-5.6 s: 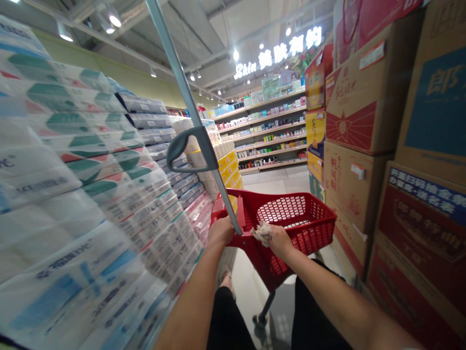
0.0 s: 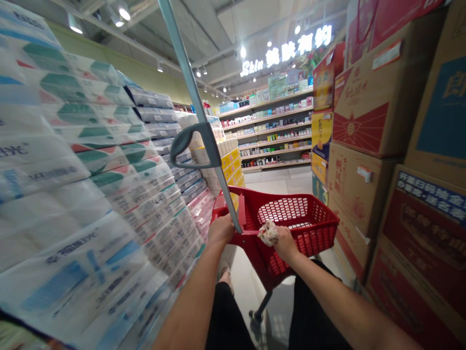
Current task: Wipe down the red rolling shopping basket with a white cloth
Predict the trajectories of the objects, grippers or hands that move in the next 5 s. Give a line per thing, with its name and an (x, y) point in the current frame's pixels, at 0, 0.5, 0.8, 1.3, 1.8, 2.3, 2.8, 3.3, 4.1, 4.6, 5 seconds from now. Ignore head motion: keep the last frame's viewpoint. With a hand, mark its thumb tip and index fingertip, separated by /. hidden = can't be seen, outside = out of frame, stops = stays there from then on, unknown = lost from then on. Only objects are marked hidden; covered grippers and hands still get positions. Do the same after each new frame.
white cloth: (269, 233) (269, 234) (269, 234) (269, 234) (269, 234) (270, 235) (270, 236) (268, 239) (263, 225) (253, 235) (251, 243)
right hand: (275, 238)/(269, 233) (274, 238)/(268, 233) (274, 237)/(268, 232) (274, 238)/(268, 230) (275, 239)/(268, 232) (275, 240)/(268, 232) (273, 239)/(269, 233) (274, 239)/(269, 233) (268, 232)/(262, 217) (257, 237)/(250, 229) (260, 243)/(246, 230)

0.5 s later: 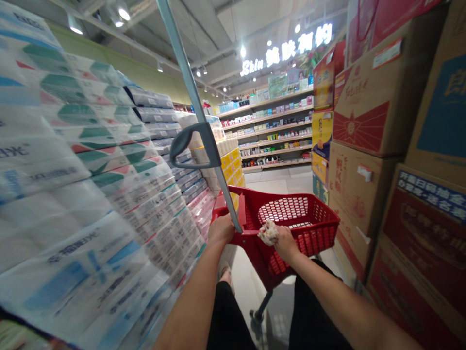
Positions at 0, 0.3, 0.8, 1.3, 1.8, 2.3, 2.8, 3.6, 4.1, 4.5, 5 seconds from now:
white cloth: (269, 233) (269, 233) (269, 233) (269, 234) (270, 235) (270, 235) (268, 238) (263, 225) (254, 234) (251, 243) (251, 240)
right hand: (275, 237)/(268, 232) (274, 236)/(268, 232) (274, 237)/(268, 230) (275, 239)/(269, 231) (275, 239)/(268, 231) (274, 239)/(269, 233) (274, 238)/(269, 233) (268, 231)/(262, 216) (257, 237)/(250, 229) (260, 242)/(246, 230) (258, 241)/(247, 226)

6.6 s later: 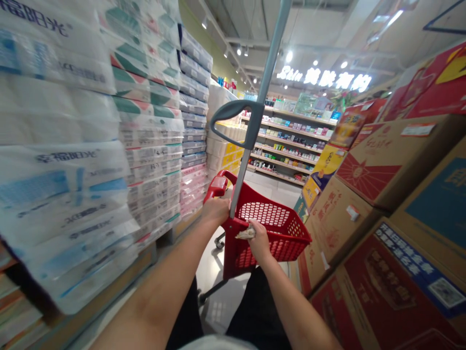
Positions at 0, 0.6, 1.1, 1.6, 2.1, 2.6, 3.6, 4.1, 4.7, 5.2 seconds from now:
white cloth: (247, 233) (242, 234) (229, 243) (229, 239) (223, 253) (224, 251) (223, 254) stops
left hand: (228, 206)/(227, 207) (229, 207)/(227, 209) (230, 207)/(226, 210) (228, 206)/(226, 207) (227, 204)/(225, 206) (221, 218)/(226, 211) (220, 219)/(225, 208) (220, 219)/(225, 208) (222, 220)/(225, 208) (222, 223)/(227, 209)
right hand: (251, 235)/(246, 220) (248, 235)/(243, 217) (238, 240)/(233, 221) (231, 248)/(221, 241) (225, 251)/(219, 248) (231, 245)/(224, 238) (227, 249)/(220, 245) unknown

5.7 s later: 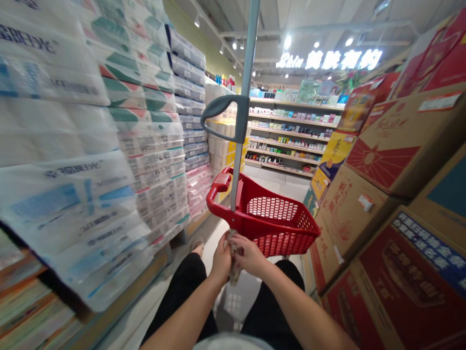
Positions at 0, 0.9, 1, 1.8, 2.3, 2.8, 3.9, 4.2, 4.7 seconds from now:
white cloth: (234, 253) (243, 235) (244, 233) (245, 234) (247, 234) (243, 242) (243, 243) (243, 243) (244, 234)
left hand: (228, 241)/(228, 229) (240, 239)/(244, 237) (239, 238)/(244, 235) (241, 242)/(245, 239) (242, 243)/(246, 241) (241, 246)/(244, 244) (238, 250)/(244, 248) (238, 248)/(244, 246) (239, 241)/(244, 240)
right hand: (238, 248)/(229, 238) (259, 236)/(256, 216) stops

